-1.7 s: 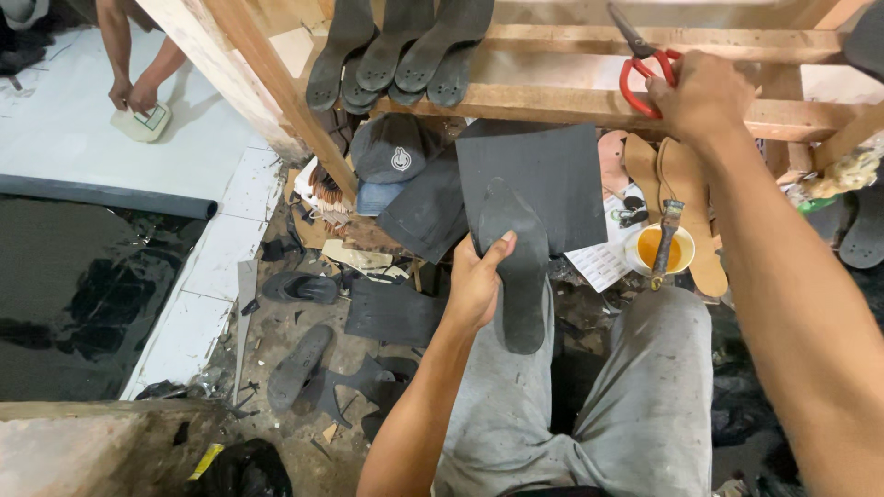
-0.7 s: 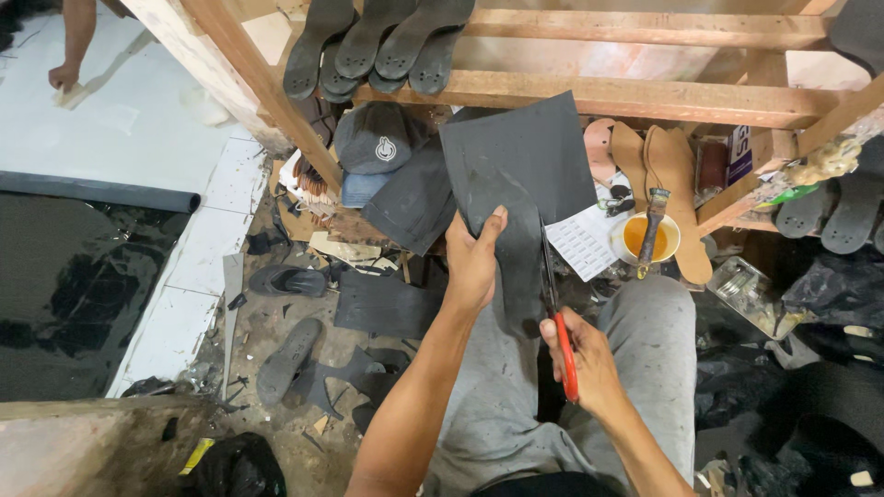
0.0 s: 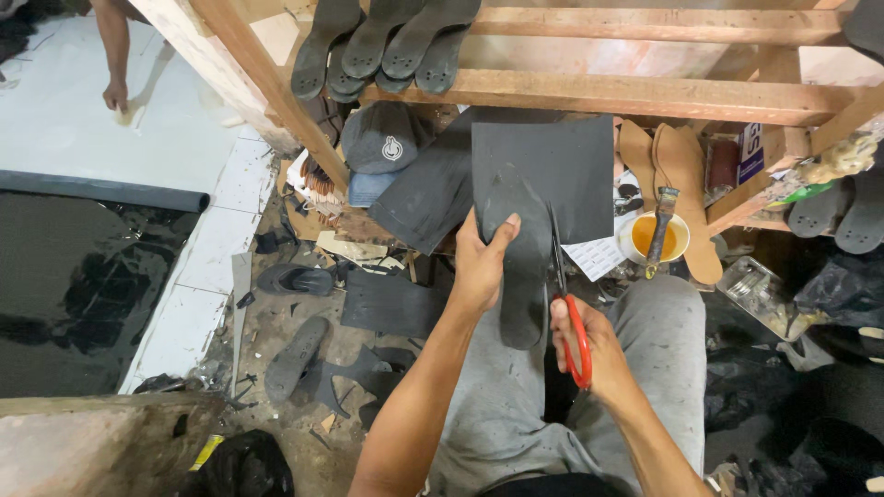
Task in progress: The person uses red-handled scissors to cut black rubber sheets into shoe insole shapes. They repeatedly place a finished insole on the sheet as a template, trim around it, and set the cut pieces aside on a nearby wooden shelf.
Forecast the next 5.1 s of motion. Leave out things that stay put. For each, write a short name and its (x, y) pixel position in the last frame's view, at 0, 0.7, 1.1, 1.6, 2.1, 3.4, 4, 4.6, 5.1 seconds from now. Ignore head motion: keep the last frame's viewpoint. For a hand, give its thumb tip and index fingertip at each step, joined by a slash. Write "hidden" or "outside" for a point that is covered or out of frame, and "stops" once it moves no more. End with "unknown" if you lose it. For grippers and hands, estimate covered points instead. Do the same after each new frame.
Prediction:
red-handled scissors: (566, 304) (575, 291) (581, 281) (585, 273) (589, 259) (593, 336) (590, 301) (602, 285) (590, 271)
black shoe insole: (519, 258) (515, 254) (517, 253) (521, 241) (532, 251) (503, 263) (513, 203) (526, 178) (528, 172)
black rubber sheet: (555, 173) (562, 172) (577, 185) (591, 181) (615, 196) (587, 275) (602, 251) (599, 242) (597, 225)
left hand: (514, 219)/(510, 194) (520, 221)/(522, 195) (525, 220)/(523, 199) (525, 221)/(523, 197) (537, 231)/(538, 207) (527, 290)/(530, 284) (542, 230)/(538, 220) (544, 208)/(546, 195) (544, 204)/(540, 183)
right hand: (559, 305)/(558, 332) (571, 284)/(568, 323) (581, 275)/(570, 317) (592, 266)/(561, 303) (589, 244)/(566, 285) (599, 335)/(592, 374) (588, 294)/(565, 322) (602, 280)/(596, 323) (596, 264)/(564, 296)

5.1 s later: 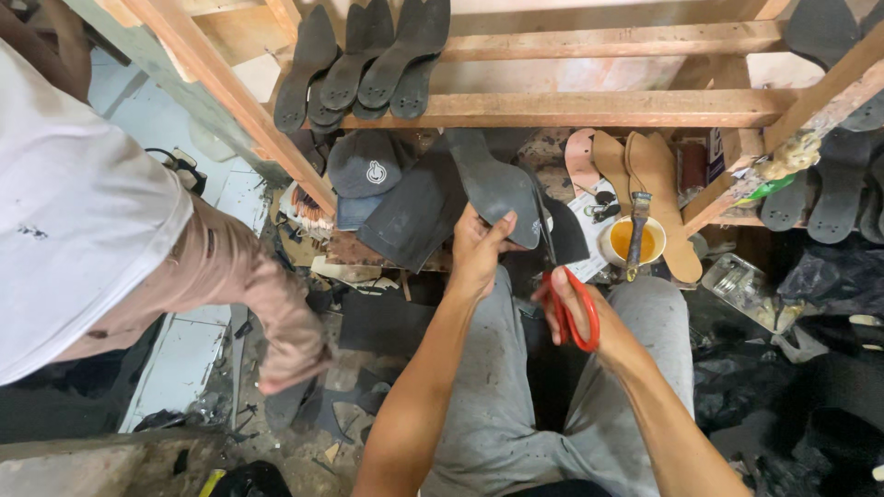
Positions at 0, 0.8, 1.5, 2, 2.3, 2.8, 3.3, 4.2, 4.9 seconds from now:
red-handled scissors: (559, 276) (566, 266) (561, 251) (540, 250) (536, 247) (534, 221) (523, 231) (534, 217) (525, 223)
black shoe insole: (495, 186) (504, 196) (500, 192) (485, 192) (487, 192) (465, 214) (473, 267) (492, 252) (491, 59)
black rubber sheet: (564, 232) (571, 239) (555, 228) (544, 221) (543, 216) (519, 254) (535, 217) hidden (518, 246)
left hand: (512, 215)/(508, 196) (513, 235)/(509, 205) (497, 223)/(494, 186) (480, 224)/(479, 193) (482, 227)/(481, 194) (470, 267)/(469, 238) (450, 249)/(445, 237) (462, 229)/(472, 228) (472, 83)/(455, 64)
right hand: (562, 268)/(539, 302) (567, 262)/(559, 303) (564, 243)/(560, 285) (541, 239)/(542, 282) (538, 241)/(539, 280) (523, 215)/(545, 242) (518, 217)/(535, 211) (500, 211)/(499, 241) (548, 217)/(537, 216)

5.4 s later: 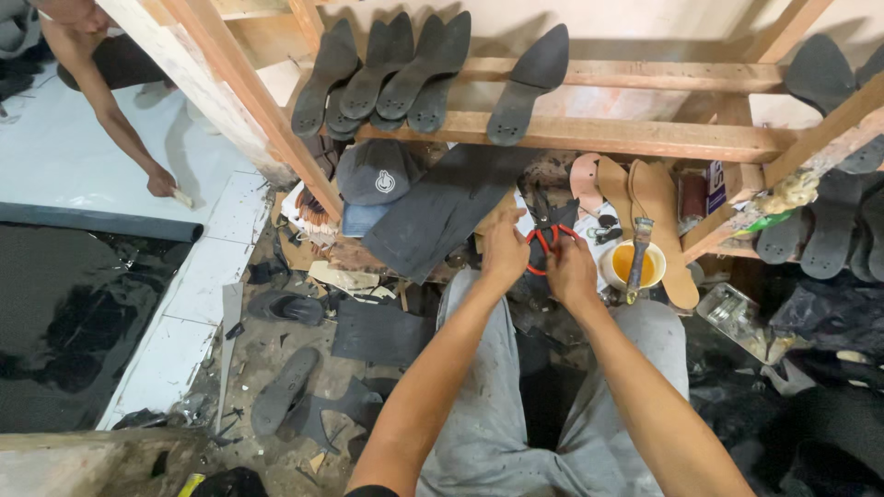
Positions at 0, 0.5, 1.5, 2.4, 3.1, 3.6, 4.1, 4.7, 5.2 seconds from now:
black rubber sheet: (552, 235) (518, 234) (444, 231) (476, 229) (389, 222) (364, 228) (355, 232) (390, 223) (433, 205)
black shoe insole: (427, 65) (427, 65) (427, 65) (427, 65) (427, 65) (442, 73) (459, 82) (488, 248) (485, 259)
left hand: (516, 228)/(524, 206) (542, 243)/(526, 222) (408, 246)/(402, 235) (473, 283)/(487, 248) (377, 260)/(391, 246) (358, 267)/(362, 247) (355, 271)/(361, 258) (383, 271)/(397, 251) (417, 270)/(430, 252)
right hand: (549, 249)/(558, 237) (555, 228)/(552, 228) (530, 258)/(526, 248) (505, 217)/(504, 220) (398, 162)/(407, 154) unknown

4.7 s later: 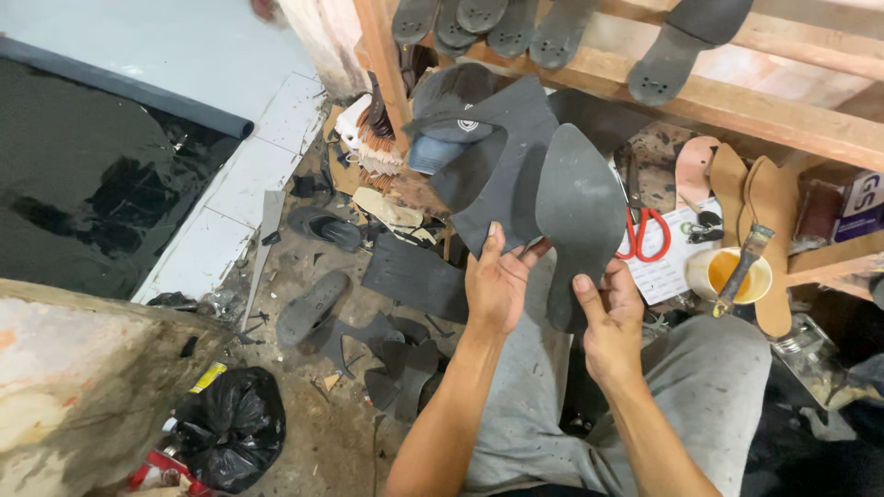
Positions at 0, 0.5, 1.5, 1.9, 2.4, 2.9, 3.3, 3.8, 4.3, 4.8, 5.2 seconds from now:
black rubber sheet: (514, 173) (572, 162) (585, 162) (578, 186) (580, 197) (616, 215) stops
black shoe insole: (577, 221) (572, 232) (585, 241) (593, 244) (580, 259) (559, 257) stops
left hand: (492, 226)/(511, 207) (533, 234)/(550, 217) (534, 232)/(559, 225) (552, 237)/(549, 220) (508, 192)/(524, 181) (516, 190)/(540, 188) (514, 188)/(539, 187) (516, 185)/(539, 184) stops
right hand: (577, 280)/(587, 255) (592, 285)/(599, 263) (606, 292)/(613, 273) (611, 297)/(619, 277) (603, 311)/(609, 291) (589, 304)/(591, 282) stops

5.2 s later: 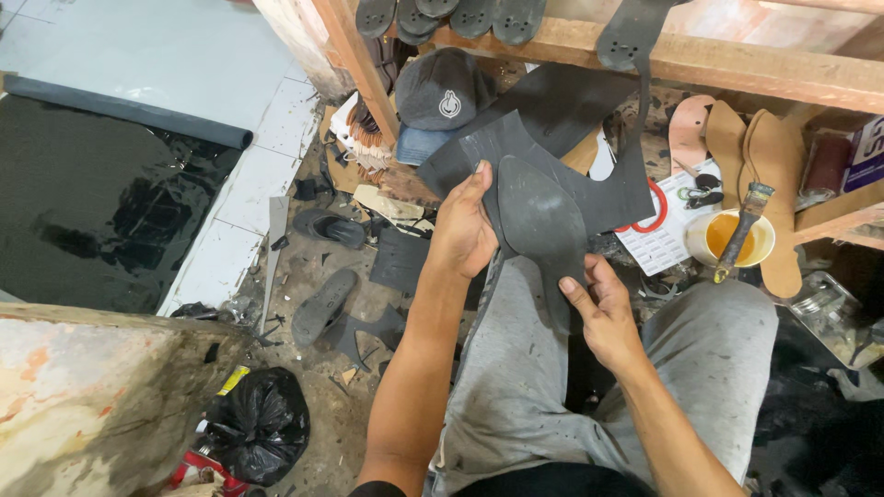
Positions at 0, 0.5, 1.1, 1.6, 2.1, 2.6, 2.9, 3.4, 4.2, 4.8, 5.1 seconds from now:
red-handled scissors: (649, 210) (649, 210) (658, 181) (708, 232) (721, 305) (735, 295) (763, 312) (831, 311) (819, 339) (817, 329) (834, 307)
black rubber sheet: (583, 186) (618, 206) (591, 198) (591, 174) (641, 150) (645, 153) (633, 150) (654, 171) (619, 111) (595, 106) (630, 129)
black shoe insole: (546, 237) (569, 243) (547, 261) (551, 225) (588, 206) (587, 205) (578, 194) (600, 231) (584, 218) (575, 211) (602, 234)
left hand: (481, 164)/(507, 163) (565, 225)/(566, 210) (523, 224)/(527, 209) (543, 192)/(540, 178) (585, 168)/(584, 153) (584, 167)/(580, 147) (584, 165)/(576, 142) (606, 190)/(600, 165) (589, 183)/(582, 155) (577, 173)/(567, 147) (609, 200)/(598, 171)
right hand: (562, 281)/(563, 262) (602, 242)/(597, 225) (621, 212)/(652, 192) (636, 244)/(641, 255) (621, 303)/(624, 321) (628, 291)/(629, 313) (655, 297)/(623, 326) (667, 278)/(616, 292) (671, 313)/(635, 340) (676, 309)/(625, 336) (672, 286)/(616, 308)

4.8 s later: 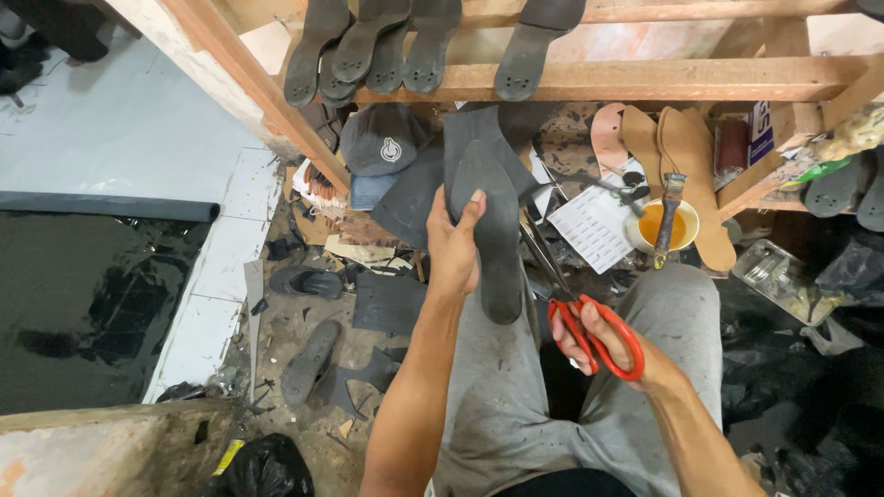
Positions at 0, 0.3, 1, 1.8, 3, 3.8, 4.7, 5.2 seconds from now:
red-handled scissors: (572, 304) (573, 284) (578, 283) (585, 264) (627, 327) (600, 339) (592, 312) (605, 310)
black rubber sheet: (486, 138) (520, 152) (538, 153) (565, 166) (601, 276) (579, 269) (552, 322) (546, 324)
black shoe insole: (492, 231) (519, 246) (515, 241) (529, 250) (515, 261) (504, 236) (526, 219) (531, 208)
left hand: (484, 198)/(474, 176) (516, 216)/(505, 192) (515, 209)/(509, 187) (530, 228)/(521, 197) (522, 233)/(512, 200) (525, 254)/(526, 240) (541, 258)/(532, 228) (529, 260)/(532, 225)
right hand: (588, 302)/(558, 335) (581, 282)/(547, 311) (576, 285)/(571, 317) (588, 262)/(562, 294) (628, 323)/(631, 362) (602, 341)/(602, 376) (594, 309)/(570, 331) (611, 306)/(603, 349)

